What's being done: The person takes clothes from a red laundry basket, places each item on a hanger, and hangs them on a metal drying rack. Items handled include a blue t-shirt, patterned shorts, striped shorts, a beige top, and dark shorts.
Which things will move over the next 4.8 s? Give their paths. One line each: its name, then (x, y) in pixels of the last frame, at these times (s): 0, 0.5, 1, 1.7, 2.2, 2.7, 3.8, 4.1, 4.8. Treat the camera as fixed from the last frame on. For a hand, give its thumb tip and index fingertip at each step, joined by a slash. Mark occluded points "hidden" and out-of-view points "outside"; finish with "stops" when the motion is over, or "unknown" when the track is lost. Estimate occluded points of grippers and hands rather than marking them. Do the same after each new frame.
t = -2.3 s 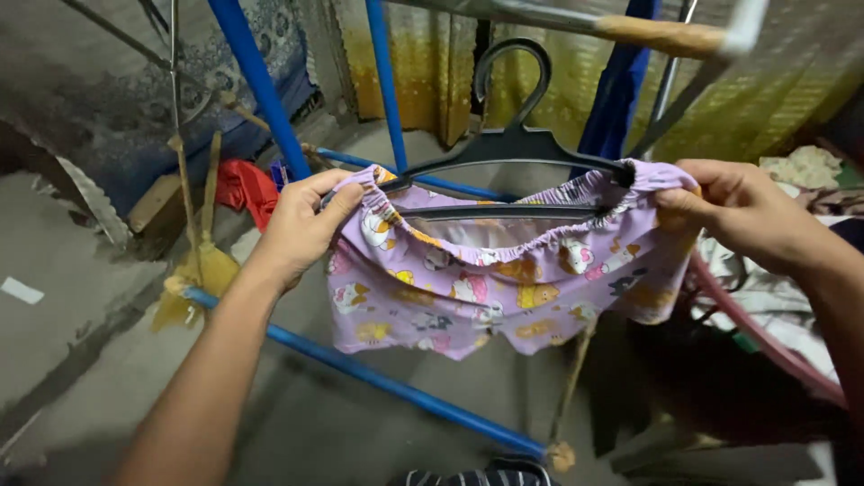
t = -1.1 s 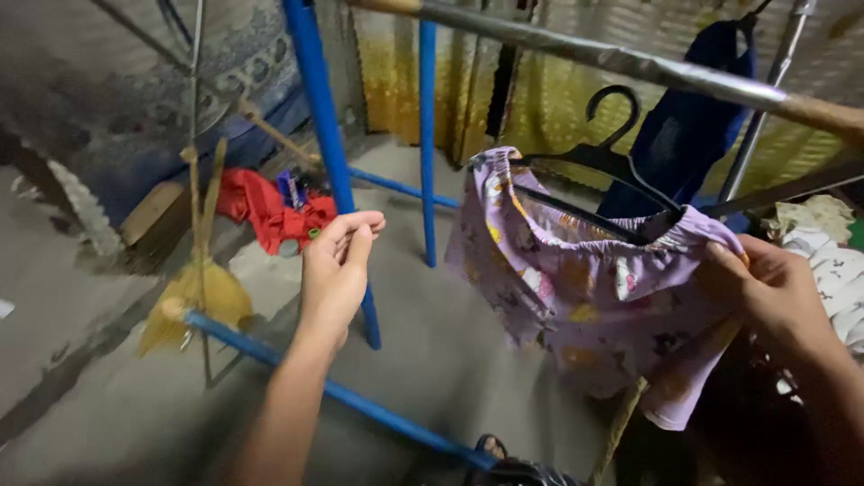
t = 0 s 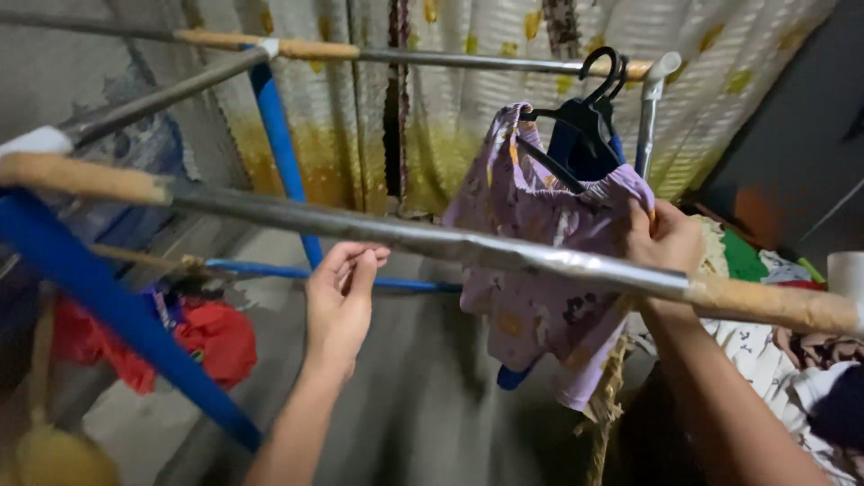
lilac cartoon-print shorts: (547, 270) (565, 213) (544, 212) (550, 211) (540, 211) (542, 230) stops
black plastic hanger: (578, 119) (591, 81) (569, 98) (573, 107) (565, 110) (575, 116) (575, 116) (575, 116) hidden
left hand: (369, 255)/(380, 251) (378, 232)/(393, 223) (371, 231)/(387, 229) (372, 241)/(388, 232) (390, 257)/(401, 250) (400, 268)/(407, 264) (456, 312)/(452, 295) (458, 343)/(451, 318) (518, 464)/(503, 410)
right hand: (635, 204)/(632, 217) (629, 158)/(626, 170) (609, 152)/(607, 162) (604, 170)/(600, 175) (593, 174)/(594, 179) (574, 247)/(589, 234) (580, 322)/(591, 299) (568, 341)/(581, 310) (611, 466)/(620, 404)

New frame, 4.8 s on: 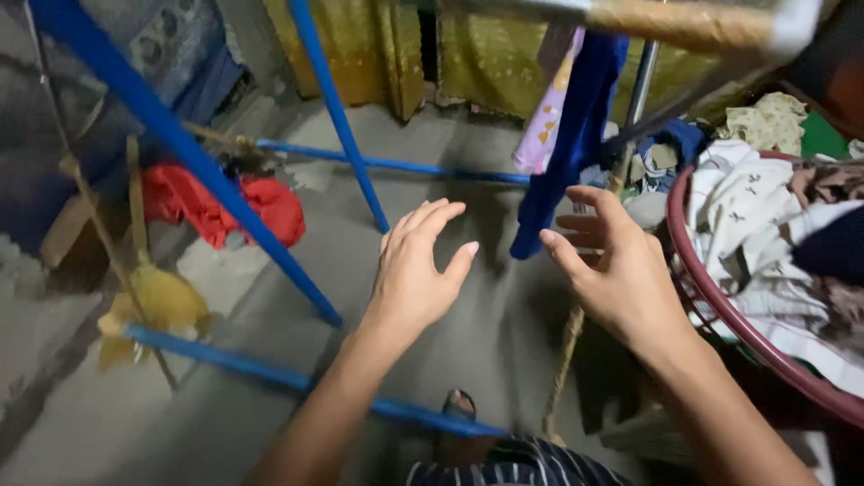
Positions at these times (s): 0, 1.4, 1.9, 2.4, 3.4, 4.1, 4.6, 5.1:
white striped drawstring shorts: (797, 337) (797, 337) (797, 337) (797, 337) (819, 304) (751, 329) (568, 275) (579, 297)
left hand: (471, 246)/(464, 207) outside/(863, 372) outside outside (836, 292)/(725, 302) (722, 292)/(695, 253) (644, 186)/(636, 105) (632, 215)/(630, 115)
right hand: (544, 236)/(567, 197) outside outside outside outside outside/(811, 428) (768, 324)/(746, 312) (661, 446)/(614, 414)

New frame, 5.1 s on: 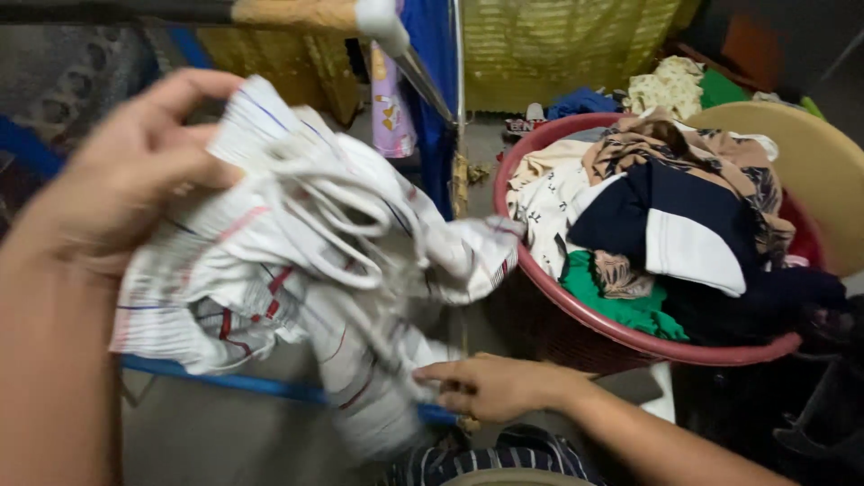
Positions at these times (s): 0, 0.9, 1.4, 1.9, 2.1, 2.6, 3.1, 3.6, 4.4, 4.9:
white striped drawstring shorts: (317, 263) (536, 304) (683, 303) (675, 284) (663, 289) (669, 296) (671, 292) (672, 292) (629, 290) (617, 295)
black plastic hanger: hidden hidden hidden hidden hidden outside outside outside (780, 117) (747, 174)
left hand: (234, 182)/(248, 97) (454, 271)/(461, 259) (534, 157)/(527, 156) (664, 117)/(662, 138) (708, 117)/(710, 143) (742, 122)/(743, 147) (757, 125)/(751, 149) (755, 123)/(743, 155) (663, 124)/(649, 128) (527, 154)/(532, 153)
right hand: (441, 392)/(416, 370) (613, 212)/(591, 226) outside outside outside outside outside outside (837, 166)/(834, 149) (795, 204)/(787, 196)

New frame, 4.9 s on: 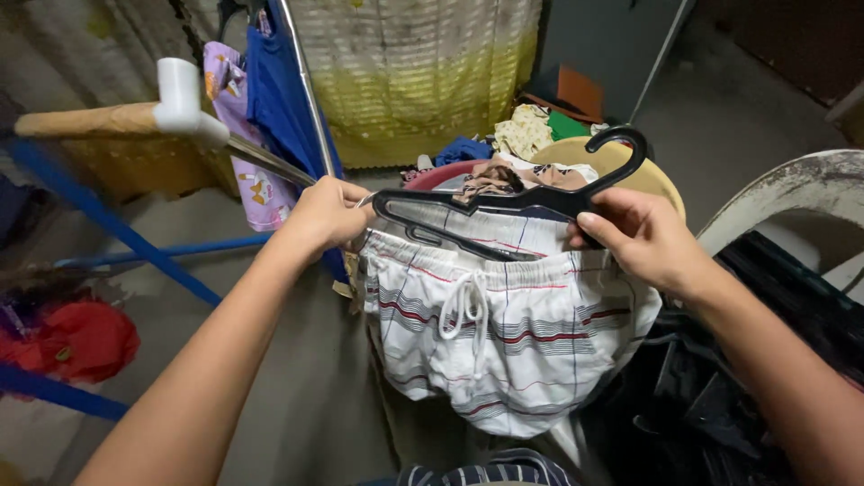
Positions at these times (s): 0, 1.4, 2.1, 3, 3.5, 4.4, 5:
white striped drawstring shorts: (493, 317) (410, 330) (352, 336) (281, 380) (246, 382) (226, 265) (249, 186)
black plastic hanger: (540, 203) (378, 220) (303, 223) (158, 287) (61, 291) (55, 157) (119, 21)
left hand: (374, 213)/(381, 210) (267, 255)/(268, 254) (168, 281)/(176, 290) (5, 366)/(24, 375) outside outside outside/(1, 190)
right hand: (572, 222)/(566, 216) (402, 221)/(392, 218) (454, 259)/(459, 268) (345, 324)/(338, 321) (227, 349)/(229, 347) (182, 213)/(195, 215) (202, 92)/(222, 96)

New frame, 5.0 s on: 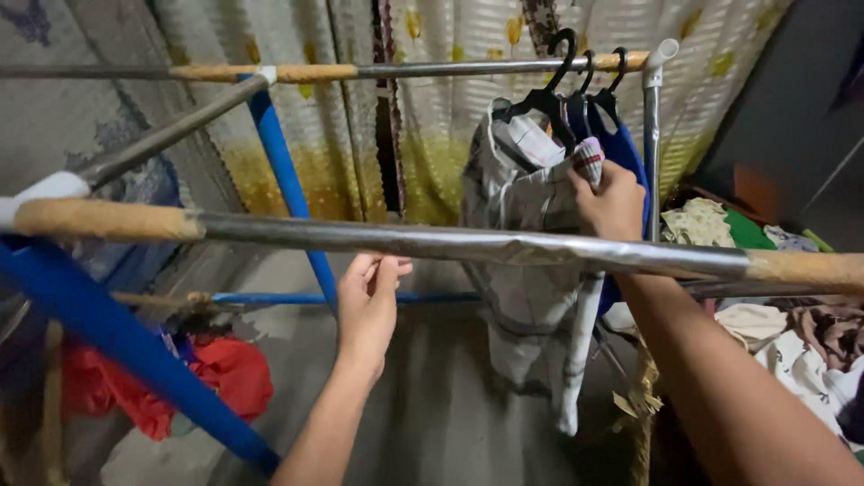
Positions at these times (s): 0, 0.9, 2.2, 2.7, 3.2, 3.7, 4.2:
white striped drawstring shorts: (533, 263) (535, 237) (527, 254) stops
left hand: (391, 260)/(401, 255) (403, 241)/(416, 237) (501, 264)/(483, 227) (547, 295)/(517, 232) (577, 353)/(544, 273) outside/(580, 388) outside
right hand: (570, 175)/(583, 180) (559, 164)/(569, 162) (589, 267)/(596, 244) (623, 276)/(622, 265) (646, 306)/(652, 274) (709, 438)/(705, 383) outside

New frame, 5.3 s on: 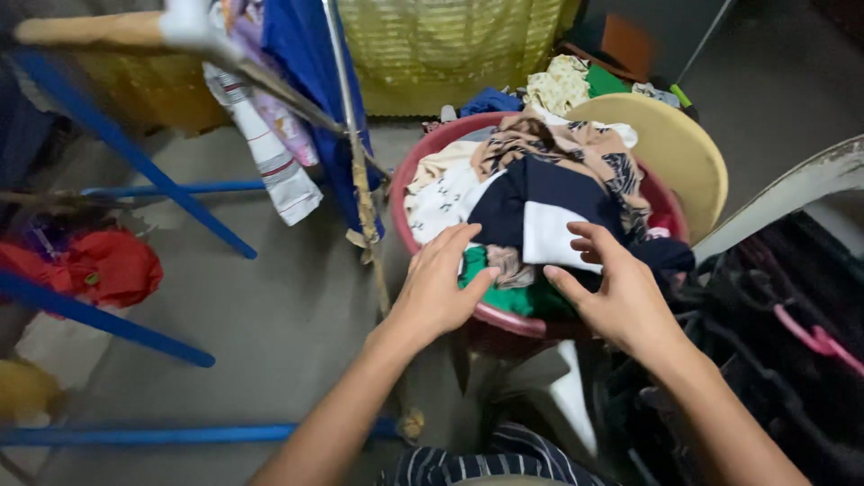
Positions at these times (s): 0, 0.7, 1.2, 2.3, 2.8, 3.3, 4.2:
beige top with black leaf print: (567, 155) (567, 155) (540, 194) (521, 89) (567, 173) (598, 130) (530, 203)
left hand: (490, 274)/(478, 228) (533, 231)/(524, 201) (485, 156)/(471, 162) outside (416, 77)/(415, 85) outside (711, 238)/(679, 234)
right hand: (550, 277)/(567, 226) (591, 191)/(582, 176) (563, 271)/(536, 267) (742, 64)/(729, 68) outside outside outside

